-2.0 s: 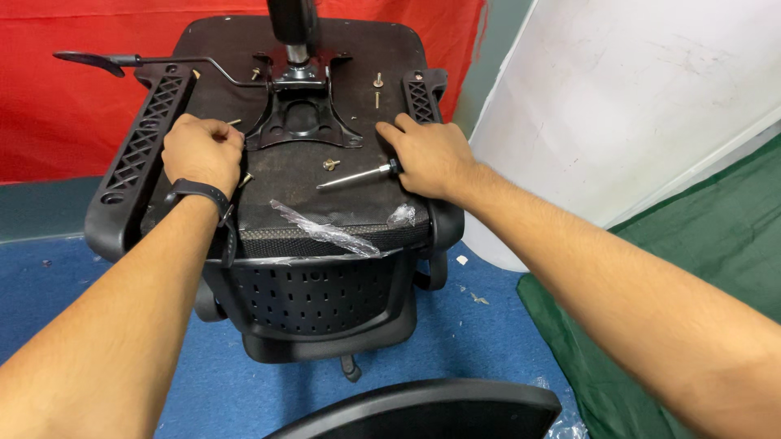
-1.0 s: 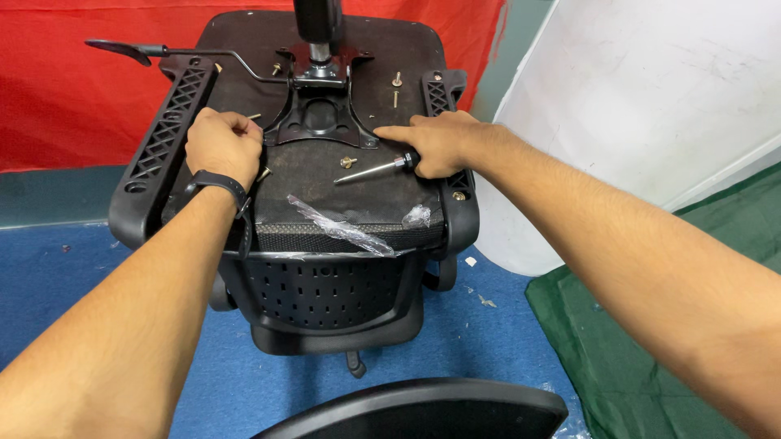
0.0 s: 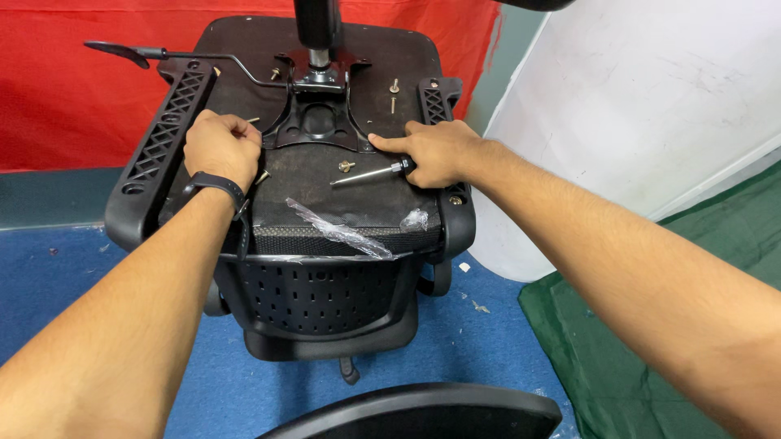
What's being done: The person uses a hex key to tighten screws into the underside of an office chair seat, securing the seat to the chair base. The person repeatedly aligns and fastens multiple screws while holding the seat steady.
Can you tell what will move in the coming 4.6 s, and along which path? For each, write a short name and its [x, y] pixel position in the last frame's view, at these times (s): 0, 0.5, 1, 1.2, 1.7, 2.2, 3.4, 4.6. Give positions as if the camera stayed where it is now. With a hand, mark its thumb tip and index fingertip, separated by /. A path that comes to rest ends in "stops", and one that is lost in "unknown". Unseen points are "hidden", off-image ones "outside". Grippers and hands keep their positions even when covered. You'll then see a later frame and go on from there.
metal screw with washer: hidden hidden hidden hidden hidden [238, 130] [238, 130] [258, 134]
left hand: [253, 134]/[251, 138] [253, 134]/[252, 140] [254, 133]/[250, 138] [255, 134]/[250, 138] [258, 133]/[256, 139] [228, 133]/[226, 123] [195, 177]/[163, 151] [246, 128]/[255, 122]
right hand: [415, 179]/[370, 141] [416, 178]/[369, 140] [417, 179]/[369, 139] [416, 180]/[368, 141] [417, 180]/[388, 115] [418, 179]/[404, 140] stops

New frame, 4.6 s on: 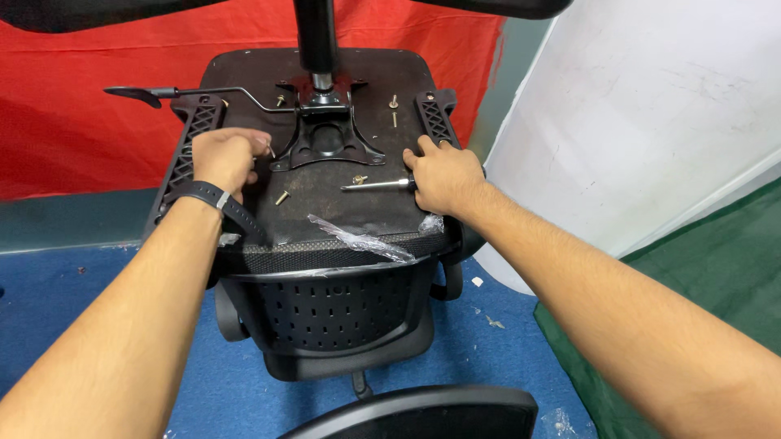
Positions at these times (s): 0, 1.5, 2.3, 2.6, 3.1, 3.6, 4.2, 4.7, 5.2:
black-handled screwdriver: [403, 183] [397, 181] [279, 133] [252, 58] [231, 64] [237, 65] [247, 67] [237, 67] [239, 68]
left hand: [258, 145]/[266, 139] [273, 161]/[269, 153] [274, 159]/[270, 153] [273, 159]/[270, 153] [271, 159]/[270, 154] [274, 161]/[274, 158] [275, 161]/[274, 159] [276, 159]/[273, 152] [277, 160]/[275, 152]
right hand: [424, 191]/[408, 153] [420, 189]/[402, 154] [307, 149]/[306, 109] [251, 42]/outside [234, 67]/[221, 11] [237, 68]/[229, 14] [248, 64]/[248, 12] [233, 53]/outside [231, 32]/outside

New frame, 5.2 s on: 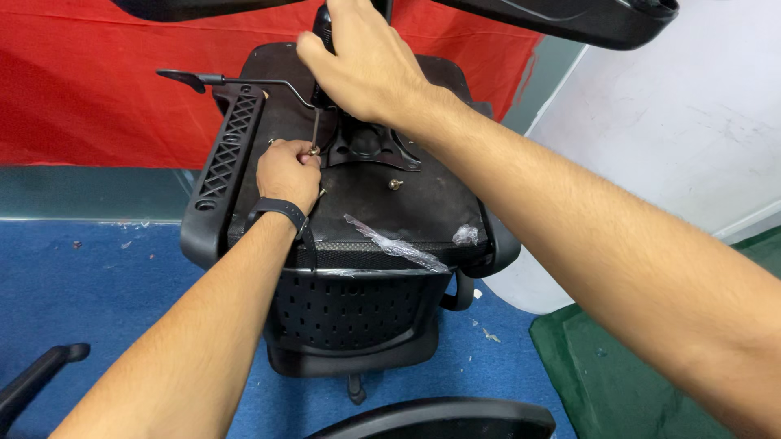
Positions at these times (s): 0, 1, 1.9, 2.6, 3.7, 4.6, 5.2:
black-handled screwdriver: [321, 73] [312, 63] [471, 128] [499, 197] [503, 195] [501, 195] [501, 202]
left hand: [314, 159]/[313, 151] [313, 157]/[311, 148] [308, 156]/[300, 150] [232, 147]/[203, 134] [223, 174]/[219, 199] [219, 190]/[219, 206] [220, 195]/[216, 218]
right hand: [307, 35]/[325, 4] [295, 78]/[316, 64] [461, 148]/[471, 130] [474, 224]/[485, 202] [485, 220]/[493, 191] [488, 219]/[497, 193] [489, 225]/[504, 211]

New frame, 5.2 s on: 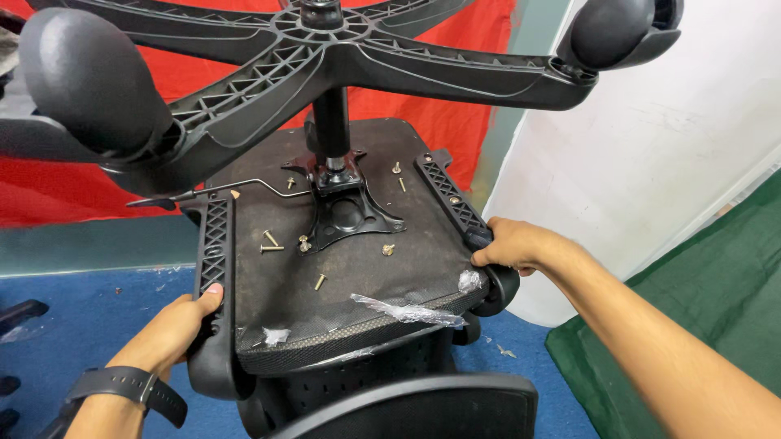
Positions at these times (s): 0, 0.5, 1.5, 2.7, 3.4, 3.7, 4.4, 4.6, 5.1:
black-handled screwdriver: [480, 238] [435, 190] [315, 164] [300, 164] [292, 161] stops
left hand: [215, 287]/[213, 307] [246, 254]/[226, 227] [308, 242]/[299, 240] [310, 236]/[302, 233] stops
right hand: [473, 263]/[485, 245] [432, 208]/[451, 188] [300, 162]/[309, 120] [267, 147]/[282, 138] [273, 148]/[277, 148] [253, 164]/[276, 141] [253, 166]/[289, 152] [265, 149]/[277, 128] [262, 159]/[291, 146]

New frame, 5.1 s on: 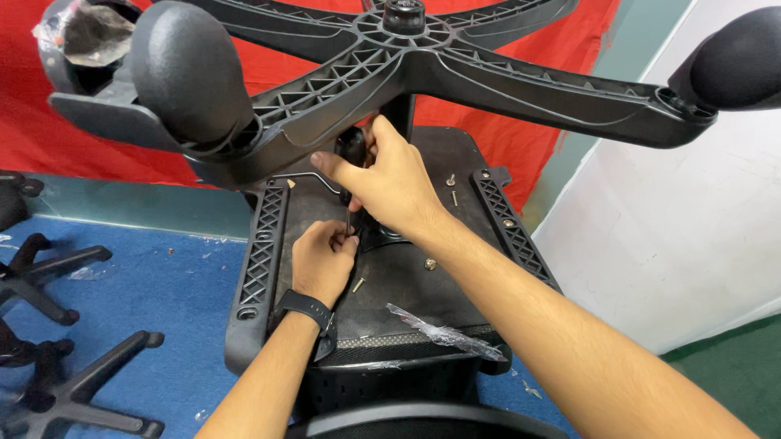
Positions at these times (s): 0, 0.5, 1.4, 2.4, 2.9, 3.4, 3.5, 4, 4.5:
black-handled screwdriver: [350, 165] [353, 173] [354, 169] [359, 177] stops
right hand: [323, 160]/[353, 148] [344, 153]/[348, 158] [315, 167]/[361, 156] [346, 131]/[355, 133] [338, 131]/[354, 136] [366, 125]/[358, 141] [353, 128]/[367, 150] [372, 128]/[354, 138] [354, 134]/[383, 150]

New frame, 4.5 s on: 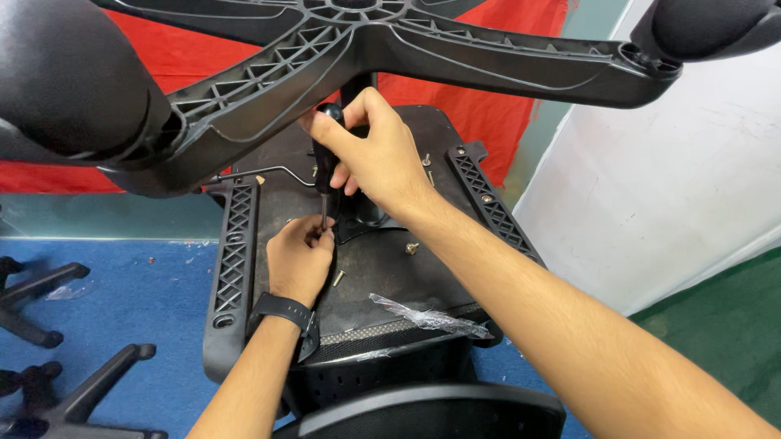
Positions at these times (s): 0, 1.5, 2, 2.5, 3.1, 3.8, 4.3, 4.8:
black-handled screwdriver: [327, 161] [335, 168] [335, 169] [336, 180] [334, 190] [329, 189] [331, 193] [334, 193]
right hand: [310, 118]/[345, 133] [303, 136]/[349, 122] [312, 135]/[347, 126] [323, 131]/[350, 130] [325, 130]/[354, 128] [311, 129]/[345, 126] [322, 121]/[345, 125] [321, 135]/[348, 124]

